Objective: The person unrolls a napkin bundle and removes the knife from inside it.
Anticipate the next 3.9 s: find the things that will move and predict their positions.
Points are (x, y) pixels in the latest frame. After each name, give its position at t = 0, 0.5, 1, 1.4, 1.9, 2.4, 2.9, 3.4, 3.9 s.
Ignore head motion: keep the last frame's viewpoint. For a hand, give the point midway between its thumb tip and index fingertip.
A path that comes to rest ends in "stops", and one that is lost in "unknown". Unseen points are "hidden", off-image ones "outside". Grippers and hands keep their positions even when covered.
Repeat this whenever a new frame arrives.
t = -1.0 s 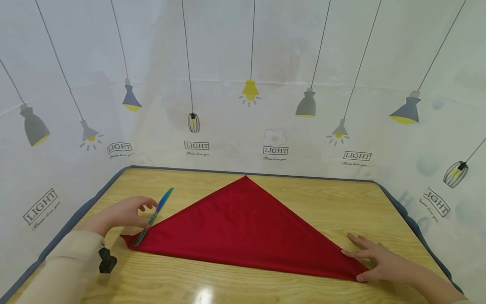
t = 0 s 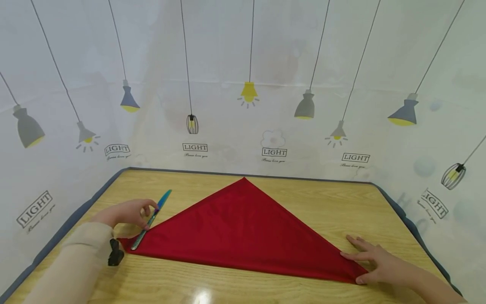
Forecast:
iridescent blue table knife: (152, 220) (152, 220) (154, 218) (155, 216) (166, 197) (169, 196) (173, 197) stops
left hand: (159, 217) (160, 217) (162, 216) (164, 213) (174, 195) (176, 194) (179, 195) stops

